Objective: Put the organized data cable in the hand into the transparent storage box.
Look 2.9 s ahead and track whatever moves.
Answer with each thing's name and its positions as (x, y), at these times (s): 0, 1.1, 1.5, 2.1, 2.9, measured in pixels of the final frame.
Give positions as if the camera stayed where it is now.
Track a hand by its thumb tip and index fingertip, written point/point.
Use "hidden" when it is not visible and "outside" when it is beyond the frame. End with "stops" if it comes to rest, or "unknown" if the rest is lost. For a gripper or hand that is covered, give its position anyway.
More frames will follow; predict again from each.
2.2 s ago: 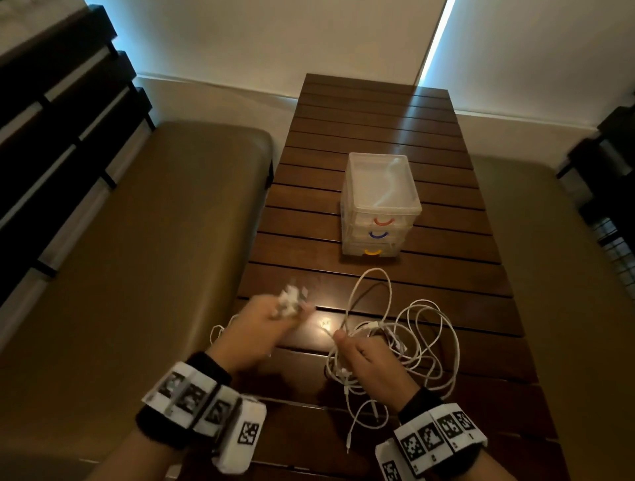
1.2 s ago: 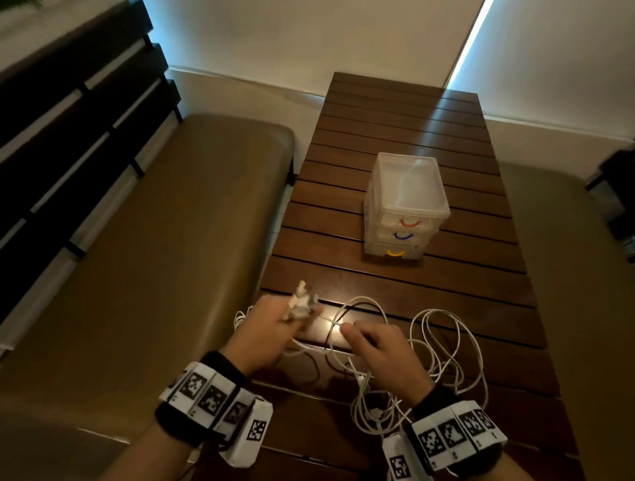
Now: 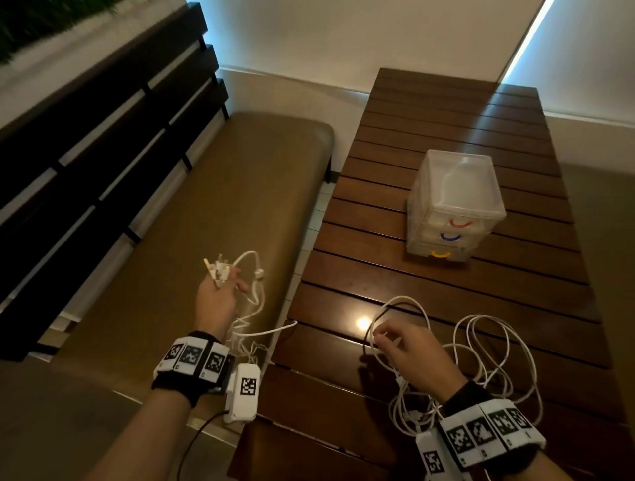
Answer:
bundle of white data cables: (220, 278) (205, 282) (204, 267) (257, 266) (255, 315)
left hand: (231, 267)/(242, 272) (220, 268)/(237, 279) (219, 244)/(233, 273) (285, 259)/(294, 263) (270, 225)/(283, 191)
right hand: (375, 335)/(370, 337) (254, 332)/(246, 288) (217, 323)/(224, 329) (247, 304)/(231, 281) (228, 260)/(224, 267)

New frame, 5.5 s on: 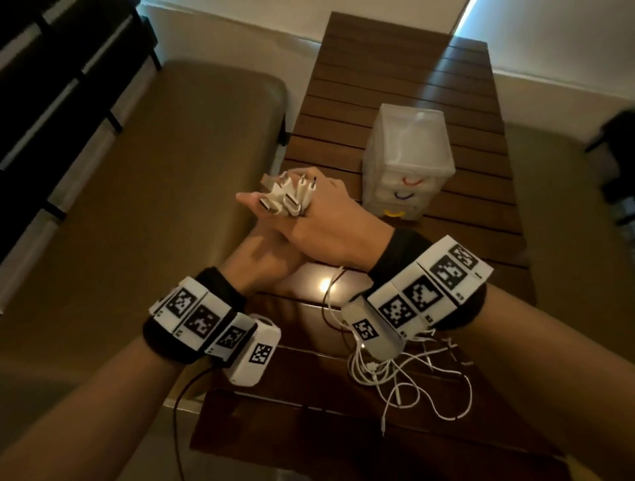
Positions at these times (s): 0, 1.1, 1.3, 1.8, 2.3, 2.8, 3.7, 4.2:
bundle of white data cables: (289, 196) (327, 250) (320, 245) (323, 250) (303, 251) (242, 203) (264, 198) (349, 276)
loose tangled white data cables: (402, 375) (426, 330) (421, 327) (440, 324) (432, 315) (415, 325) (408, 318) (413, 316)
left hand: (309, 237)/(307, 217) (350, 256)/(332, 287) (346, 251)/(332, 284) (348, 243)/(357, 281) (338, 249)/(361, 268) (261, 192)/(276, 243) (286, 195)/(294, 232) (353, 284)/(342, 296)
right hand: (248, 202)/(227, 207) (354, 321)/(361, 321) (347, 322)/(352, 328) (359, 272)/(347, 255) (336, 293)/(325, 277) (360, 291)/(382, 320) (360, 292)/(377, 322) (344, 285)/(363, 311)

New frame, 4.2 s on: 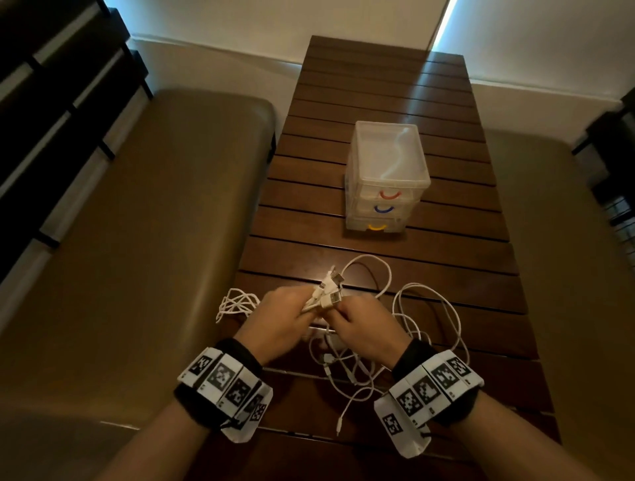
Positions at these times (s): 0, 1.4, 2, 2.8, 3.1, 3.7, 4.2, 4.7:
bundle of white data cables: (324, 294) (201, 228) (326, 315) (145, 236) (130, 256) (152, 264) (226, 281) (200, 283)
loose tangled white data cables: (387, 332) (385, 332) (379, 330) (381, 320) stops
left hand: (327, 302)/(319, 315) (219, 220)/(231, 253) (318, 320)/(310, 333) (163, 236)/(183, 245) (141, 258)/(162, 269) (159, 264)/(184, 283) (236, 283)/(253, 310) (209, 282)/(229, 307)
right hand: (321, 303)/(340, 329) (341, 301)/(361, 328) (324, 321)/(341, 341) (331, 313)/(347, 341) (312, 317)/(328, 341) (300, 329)/(308, 341) (283, 289)/(297, 294) (230, 269)/(227, 250)

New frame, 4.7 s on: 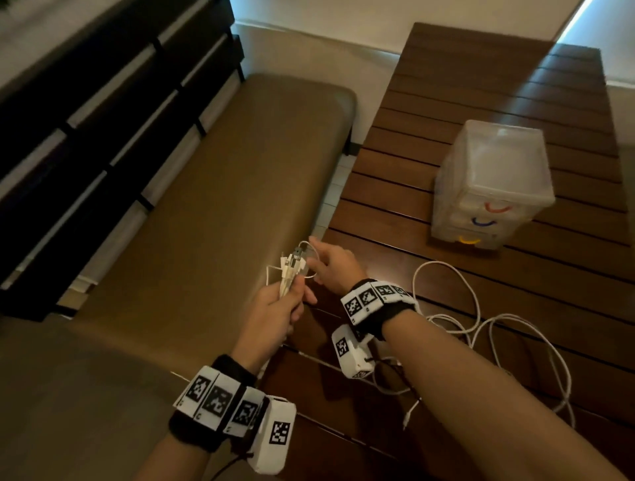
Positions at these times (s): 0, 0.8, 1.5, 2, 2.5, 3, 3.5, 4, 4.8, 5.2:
bundle of white data cables: (291, 272) (300, 277) (378, 291) (381, 296) (371, 285) (337, 253) (259, 219) (335, 251) (214, 244) (252, 261)
loose tangled white data cables: (476, 337) (476, 337) (476, 337) (474, 357) (502, 367) (483, 364) (456, 366) (433, 363) (432, 353) (432, 353)
left hand: (300, 273)/(314, 301) (307, 281)/(323, 309) (387, 297)/(396, 325) (394, 305)/(400, 330) (388, 290)/(405, 306) (360, 252)/(385, 276) (283, 213)/(302, 243) (352, 262)/(361, 282) (228, 241)/(245, 240) (265, 262)/(267, 272)
right hand: (310, 260)/(308, 240) (319, 274)/(305, 250) (410, 395)/(407, 379) (437, 412)/(417, 404) (412, 306)/(404, 311) (401, 312)/(393, 322) (432, 319)/(430, 342) (407, 293)/(402, 312) (384, 307)/(379, 293) (394, 320)/(389, 319)

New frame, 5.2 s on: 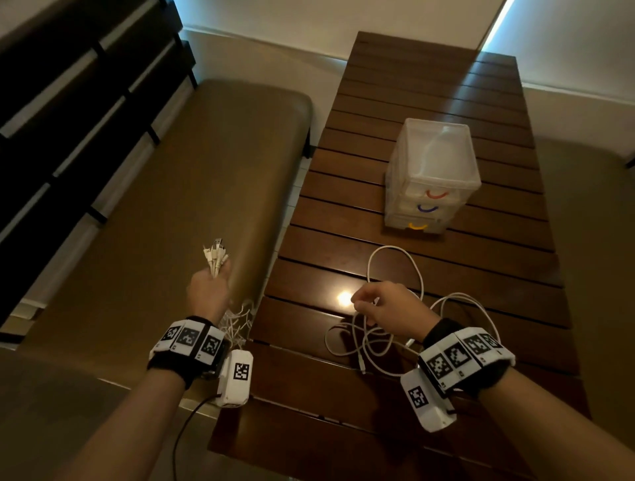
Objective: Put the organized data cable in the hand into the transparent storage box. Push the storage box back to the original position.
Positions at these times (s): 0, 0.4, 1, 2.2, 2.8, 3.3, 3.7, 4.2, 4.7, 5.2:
bundle of white data cables: (215, 260) (274, 253) (328, 259) (352, 259) (332, 253) (318, 250) (235, 218) (305, 238) (169, 232) (167, 262)
loose tangled white data cables: (392, 325) (407, 314) (408, 319) (383, 331) (384, 330) (390, 331) (389, 321) (379, 325) (355, 333) (355, 333)
left hand: (228, 260)/(231, 270) (283, 254)/(301, 264) (351, 264)/(352, 279) (361, 266)/(350, 283) (330, 256)/(338, 220) (325, 259)/(331, 275) (258, 218)/(262, 228) (312, 246)/(314, 269) (184, 224)/(203, 240) (180, 257)/(199, 266)
right hand: (354, 301)/(349, 301) (368, 354)/(351, 355) (350, 256)/(347, 252) (361, 272)/(369, 287) (362, 266)/(368, 293) (363, 290)/(377, 314) (382, 279)/(391, 306) (372, 288)/(379, 313) (337, 240)/(332, 243) (334, 274)/(328, 263)

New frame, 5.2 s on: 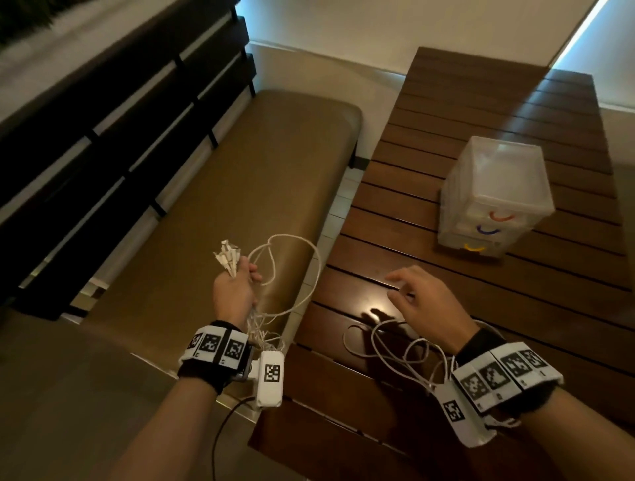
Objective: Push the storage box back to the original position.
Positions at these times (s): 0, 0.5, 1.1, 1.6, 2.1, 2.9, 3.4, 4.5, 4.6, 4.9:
bundle of white data cables: (229, 260) (255, 259) (312, 266) (349, 277) (358, 275) (298, 227) (371, 257) (375, 234) (331, 214) (344, 242)
loose tangled white data cables: (402, 352) (402, 352) (412, 349) (416, 365) (411, 363) (425, 373) (424, 364) (430, 353) (429, 340) (415, 334)
left hand: (241, 256)/(256, 266) (267, 256)/(276, 262) (334, 275)/(321, 296) (366, 286)/(353, 307) (368, 281)/(379, 298) (309, 235)/(315, 254) (381, 267)/(383, 288) (388, 240)/(388, 263) (348, 214)/(352, 236) (345, 246)/(346, 257)
right hand: (389, 288)/(382, 277) (400, 307)/(395, 296) (405, 355)/(411, 358) (421, 350)/(416, 351) (422, 310)/(423, 308) (421, 351)/(430, 378) (425, 300)/(430, 317) (433, 317)/(436, 331) (436, 319)/(442, 330) (439, 324)/(433, 325)

